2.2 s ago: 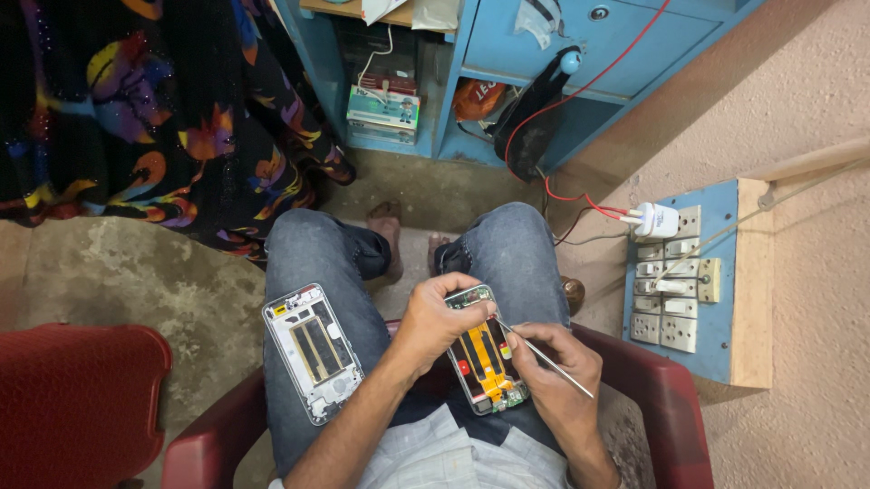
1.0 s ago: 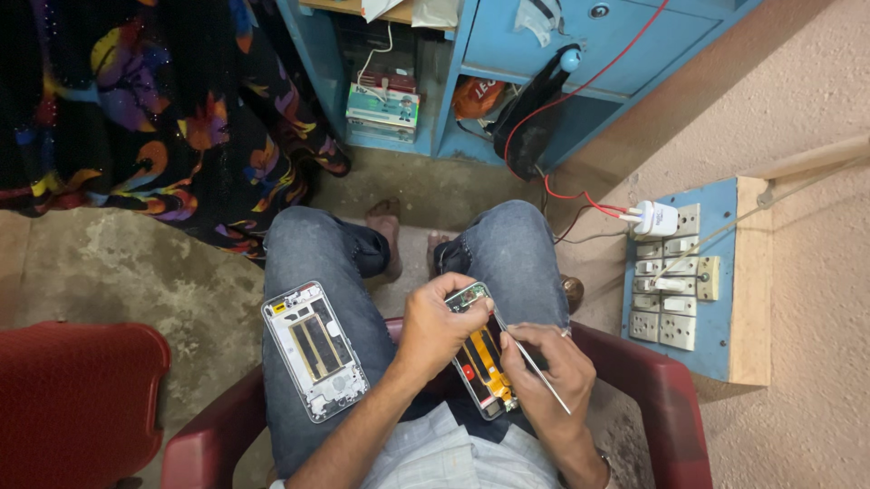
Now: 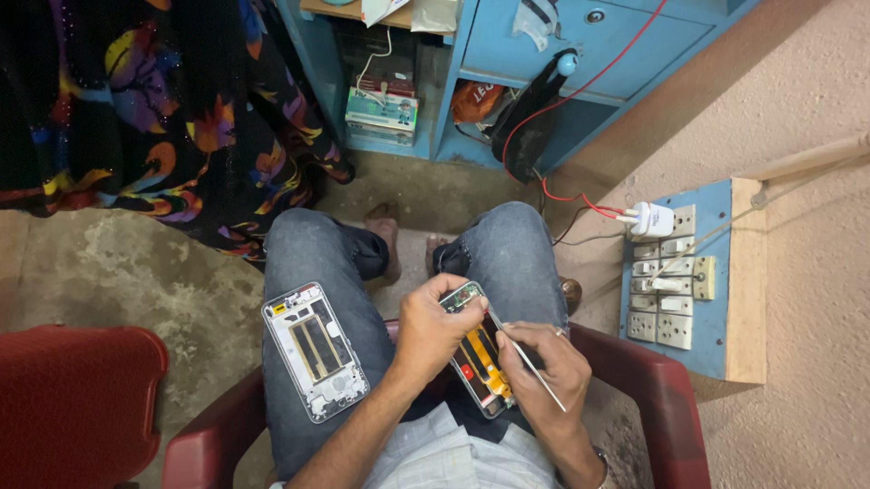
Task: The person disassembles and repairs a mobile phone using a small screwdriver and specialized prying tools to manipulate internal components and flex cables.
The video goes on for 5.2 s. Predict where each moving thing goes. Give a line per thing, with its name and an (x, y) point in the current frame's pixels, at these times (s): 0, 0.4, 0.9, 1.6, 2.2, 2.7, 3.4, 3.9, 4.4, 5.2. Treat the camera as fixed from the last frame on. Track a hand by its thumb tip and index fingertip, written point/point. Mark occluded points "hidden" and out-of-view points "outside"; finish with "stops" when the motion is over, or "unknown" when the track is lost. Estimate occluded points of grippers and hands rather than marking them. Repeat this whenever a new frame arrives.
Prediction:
opened phone with orange flex cable: (478, 349) (479, 349) (477, 350) (477, 350) (476, 347) (482, 342) (487, 334) (500, 338) (497, 327) (504, 321)
metal tweezers: (530, 364) (527, 363) (524, 363) (521, 364) (519, 368) (563, 336) (526, 326) (537, 321) (643, 319) (511, 356)
left hand: (482, 300)/(477, 297) (480, 297)/(476, 297) (479, 297)/(475, 296) (477, 298)/(473, 296) (472, 293)/(468, 292) (468, 288)/(464, 287) (462, 285)/(453, 280) (471, 295)/(476, 295) (469, 296)/(472, 292) (461, 290)/(475, 288)
right hand: (502, 337)/(511, 331) (500, 337)/(507, 330) (499, 337)/(505, 328) (496, 338)/(501, 328) (499, 342)/(504, 332) (534, 311)/(529, 296) (500, 312)/(500, 300) (500, 314)/(502, 304) (609, 290)/(602, 270) (494, 338)/(502, 325)

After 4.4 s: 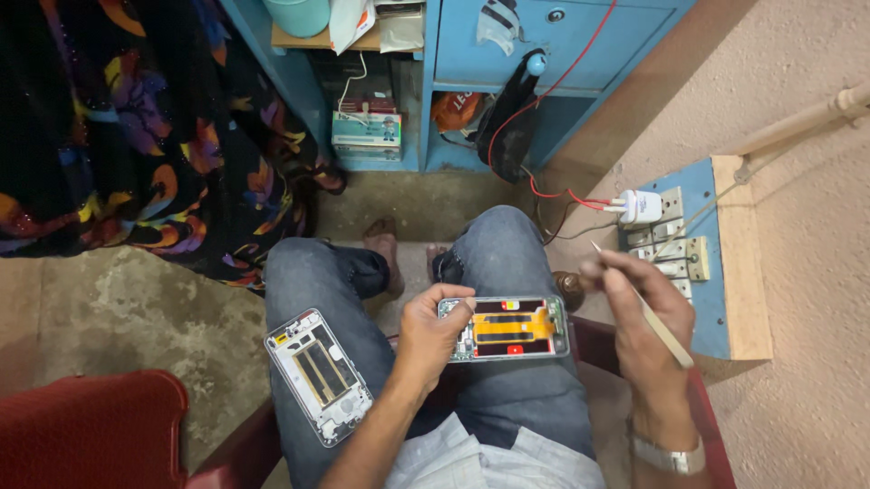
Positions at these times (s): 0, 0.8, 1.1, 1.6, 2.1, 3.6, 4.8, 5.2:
metal tweezers: (643, 306) (517, 357) (515, 353) (513, 352) (515, 348) (527, 346) (518, 356) (514, 357)
right hand: (605, 281)/(597, 261) (499, 341)/(504, 328) (495, 341)/(499, 324) (495, 341)/(496, 323) (495, 338)/(496, 322) (510, 332)/(512, 319) (497, 340)/(502, 330) (491, 343)/(494, 329)

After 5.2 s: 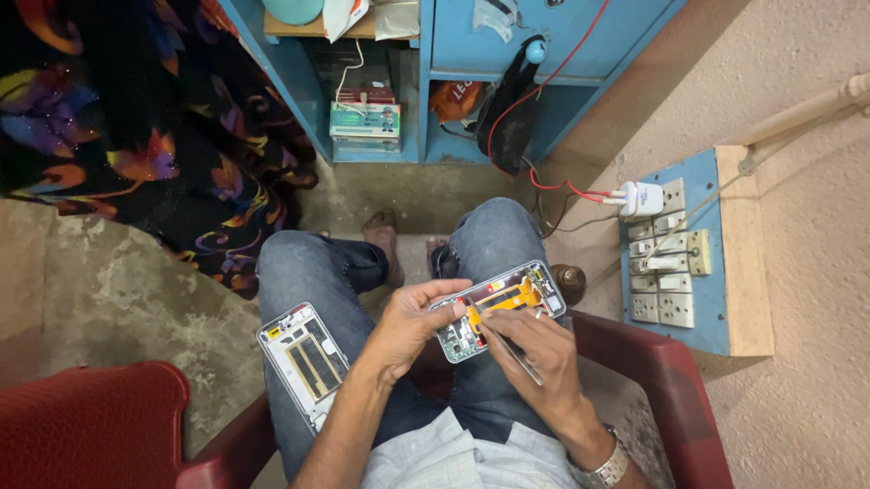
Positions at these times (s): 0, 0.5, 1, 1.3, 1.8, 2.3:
metal tweezers: (508, 348) (503, 346) (504, 341) (510, 340) (522, 346) (571, 305)
right hand: (486, 334)/(489, 320) (483, 332)/(484, 318) (487, 331)/(486, 314) (491, 326)/(490, 311) (498, 326)/(505, 316) (544, 287)/(549, 275)

